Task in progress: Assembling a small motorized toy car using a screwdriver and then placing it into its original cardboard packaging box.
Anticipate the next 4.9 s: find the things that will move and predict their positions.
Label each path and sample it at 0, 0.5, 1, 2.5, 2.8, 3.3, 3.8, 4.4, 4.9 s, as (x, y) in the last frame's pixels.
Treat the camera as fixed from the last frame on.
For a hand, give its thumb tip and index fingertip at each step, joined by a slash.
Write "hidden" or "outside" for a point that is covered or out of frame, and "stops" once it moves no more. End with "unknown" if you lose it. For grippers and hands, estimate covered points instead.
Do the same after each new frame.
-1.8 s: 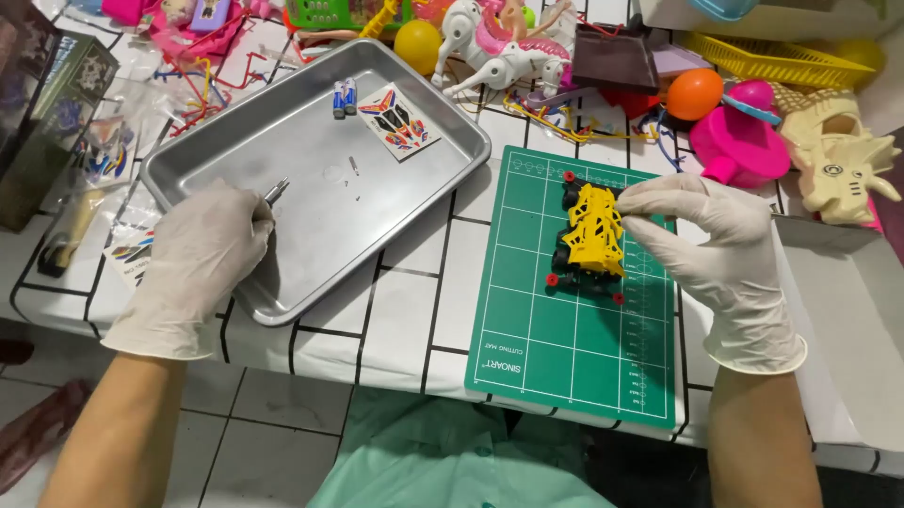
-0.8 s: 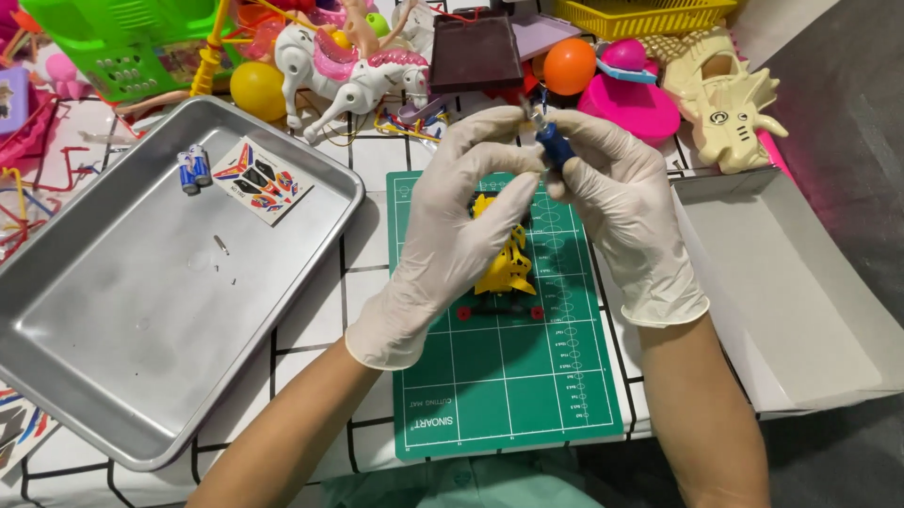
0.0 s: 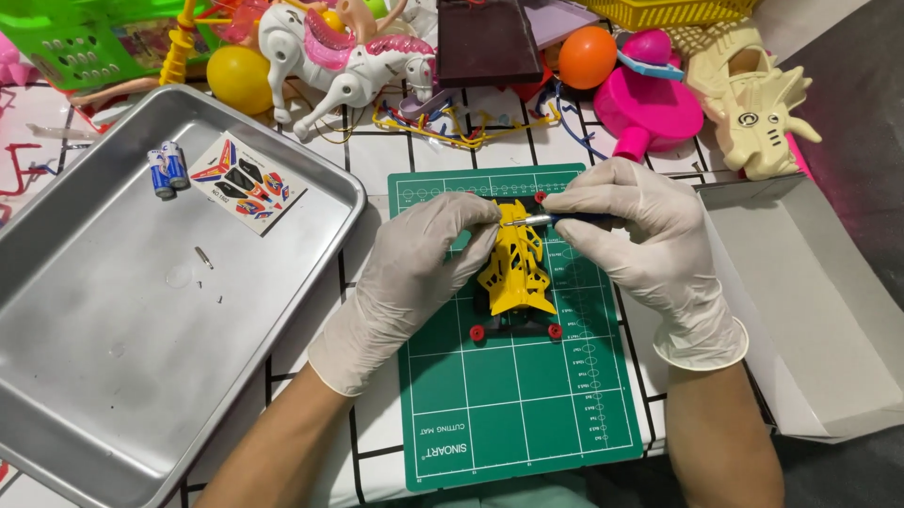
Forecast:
blue-handled screwdriver: (562, 219) (556, 220) (552, 224) (568, 206) (566, 206) (570, 190) (504, 162) (489, 162) (486, 163)
left hand: (494, 224)/(491, 215) (497, 226)/(494, 220) (487, 224)/(485, 220) (495, 229)/(493, 219) (502, 230)/(496, 222) (457, 211)/(460, 178) (463, 214)/(461, 171) (467, 212)/(465, 173) (465, 211)/(468, 181)
right hand: (557, 225)/(552, 196) (551, 224)/(545, 200) (544, 224)/(538, 203) (550, 214)/(622, 124) (550, 224)/(610, 143) (558, 197)/(622, 123) (491, 172)/(504, 119) (479, 169)/(482, 120) (477, 170)/(481, 121)

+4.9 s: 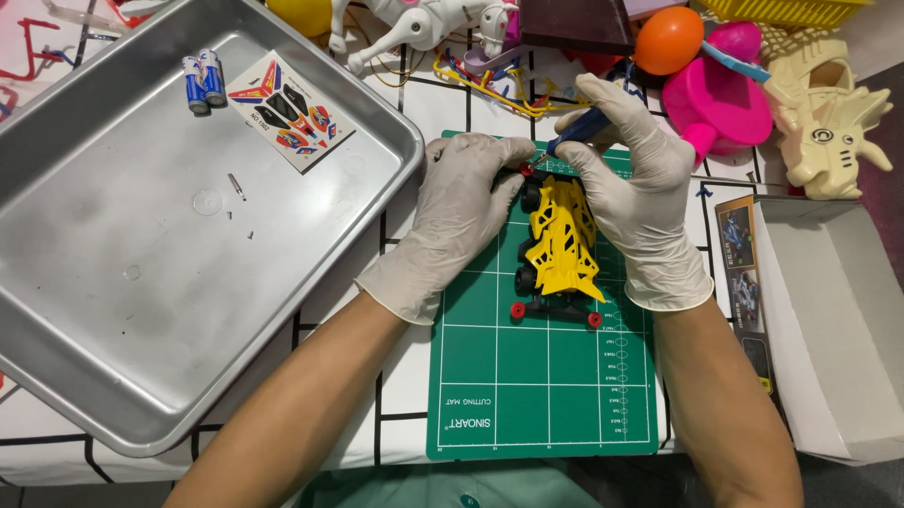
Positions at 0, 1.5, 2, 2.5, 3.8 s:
blue-handled screwdriver: (575, 131) (583, 124) (581, 125) (573, 133) (560, 143)
right hand: (559, 137)/(584, 83) (568, 132)/(599, 70) (564, 133)/(595, 70) (553, 141)/(579, 89) (588, 132)/(580, 106)

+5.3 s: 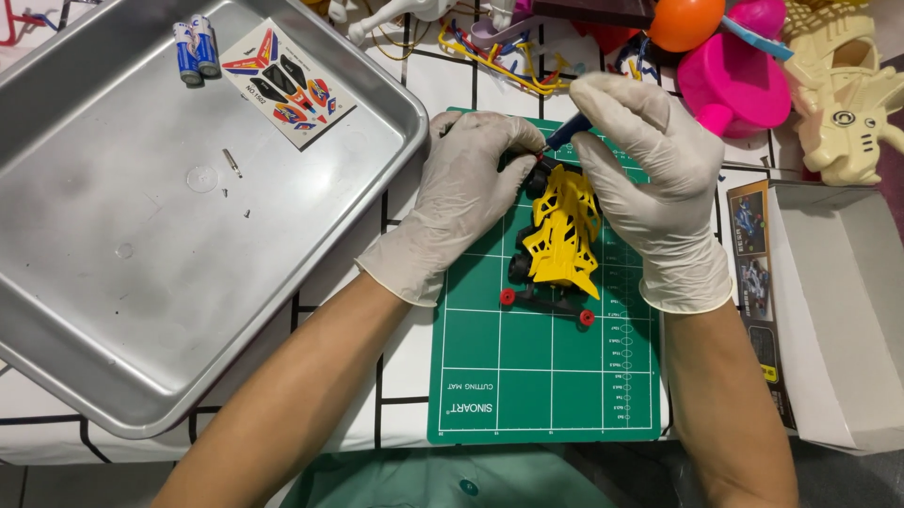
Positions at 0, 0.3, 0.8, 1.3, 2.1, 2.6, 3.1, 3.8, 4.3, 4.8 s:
blue-handled screwdriver: (568, 131) (571, 132) (571, 133) (577, 137) (673, 118) (704, 117) (713, 112) (755, 109) (737, 150) (738, 152)
yellow toy car: (561, 231) (560, 233) (558, 235) (558, 237) (575, 247) stops
tiny dark screw: (225, 192) (225, 192) (225, 192) (225, 192) (225, 192) hidden hidden hidden (615, 158) (614, 155)
left hand: (533, 158)/(542, 147) (535, 159)/(542, 146) (535, 158)/(544, 148) (536, 161)/(543, 150) (567, 159)/(575, 122) (212, 202)/(211, 191) (227, 171)/(223, 175) (620, 132)/(607, 94) (605, 154)/(611, 144) (604, 151)/(609, 143)
right hand: (578, 128)/(581, 92) (578, 134)/(584, 90) (575, 124)/(583, 93) (564, 135)/(583, 94) (670, 109)/(714, 52) (711, 99)/(768, 47) (714, 100)/(770, 45) (754, 98)/(835, 23) (732, 154)/(829, 90) (728, 154)/(820, 98)

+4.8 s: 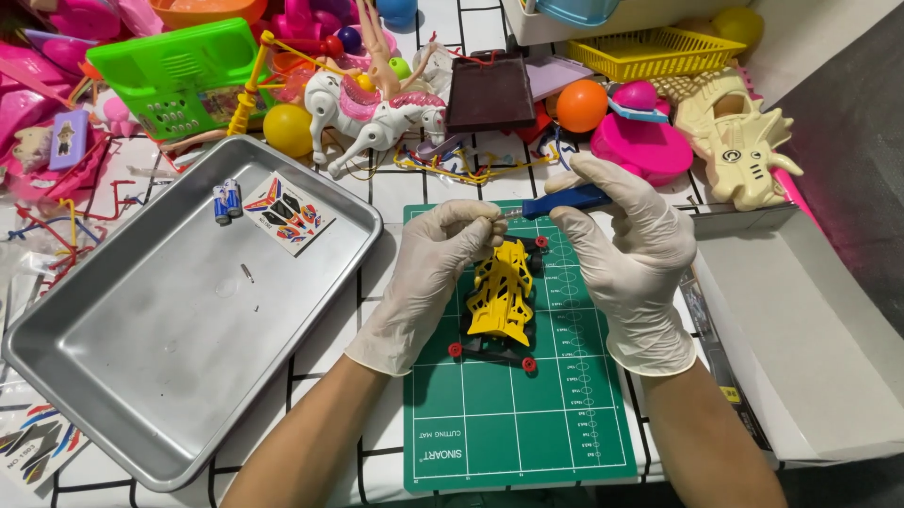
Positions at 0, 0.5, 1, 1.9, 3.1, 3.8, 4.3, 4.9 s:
blue-handled screwdriver: (554, 203) (531, 218) (524, 224) (545, 217) (561, 206) (557, 209) (556, 213) (549, 218)
left hand: (490, 218)/(496, 210) (484, 215)/(490, 209) (487, 219)/(491, 213) (498, 231)/(501, 205) (527, 233)/(544, 232) (530, 235)/(543, 237) stops
right hand: (551, 206)/(587, 159) (527, 222)/(537, 194) (529, 225)/(520, 204) (538, 220)/(570, 178) (560, 215)/(554, 175) (557, 217)/(552, 177) (562, 211)/(547, 174) (555, 217)/(545, 184)

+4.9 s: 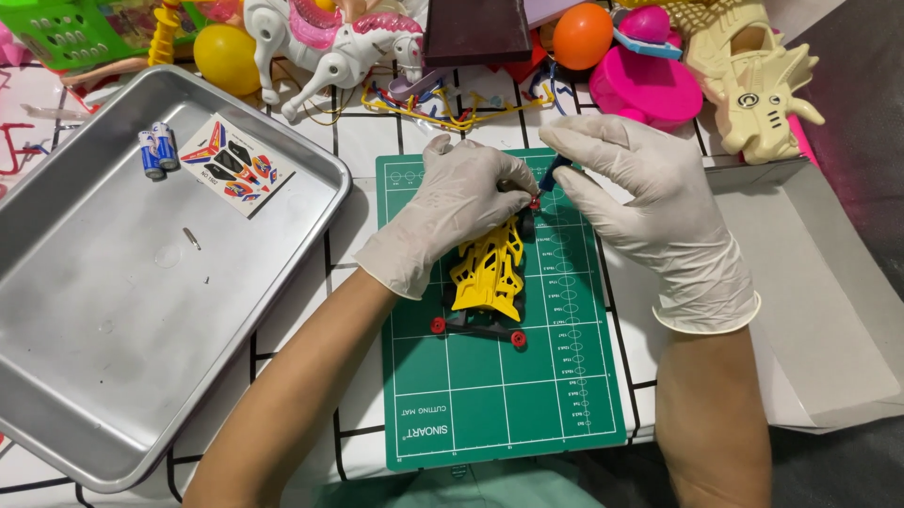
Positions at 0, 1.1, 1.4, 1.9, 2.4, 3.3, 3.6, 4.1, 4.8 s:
blue-handled screwdriver: (552, 172) (543, 186) (536, 191) (539, 192) (544, 190) (559, 193) (550, 201) (554, 193) (562, 194)
right hand: (558, 171)/(550, 130) (547, 186)/(532, 151) (532, 198)/(522, 160) (555, 185)/(519, 163) (537, 196)/(528, 160) (538, 205)/(542, 152) (541, 207)/(523, 180) (524, 205)/(529, 157) (535, 205)/(531, 154)

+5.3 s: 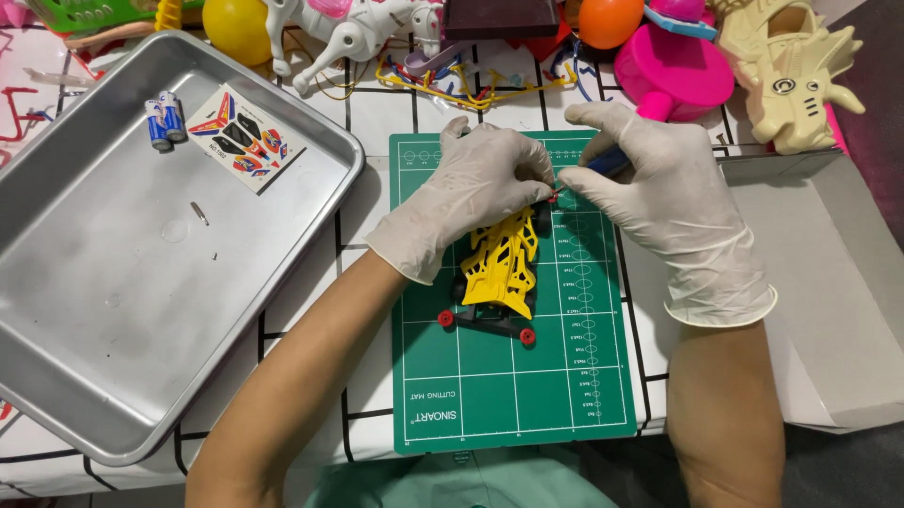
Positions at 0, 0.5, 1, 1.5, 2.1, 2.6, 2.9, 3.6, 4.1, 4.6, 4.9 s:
blue-handled screwdriver: (605, 165) (630, 148) (611, 147) (636, 133) (595, 141) (569, 164) (554, 184) (535, 192) (536, 175) (534, 158) (539, 156)
tiny dark screw: (215, 255) (215, 255) hidden hidden hidden (481, 180) (483, 195) (476, 200) (475, 188) stops
left hand: (552, 190)/(547, 186) (541, 172)/(543, 169) (186, 236)/(216, 235) (217, 256)/(228, 254) (255, 238)/(241, 236) (467, 193)/(473, 187) (463, 203)/(470, 200) (461, 205)/(465, 202) (458, 190)/(462, 188) (448, 189)/(453, 177) (452, 192)/(457, 175)
right hand: (565, 174)/(570, 109) (584, 157)/(595, 98) (580, 168)/(585, 131) (621, 148)/(618, 130) (568, 157)/(581, 120) (546, 169)/(558, 152) (529, 186)/(534, 176) (519, 194)/(511, 186) (510, 184)/(510, 149) (512, 171)/(561, 68) (518, 169)/(566, 68)

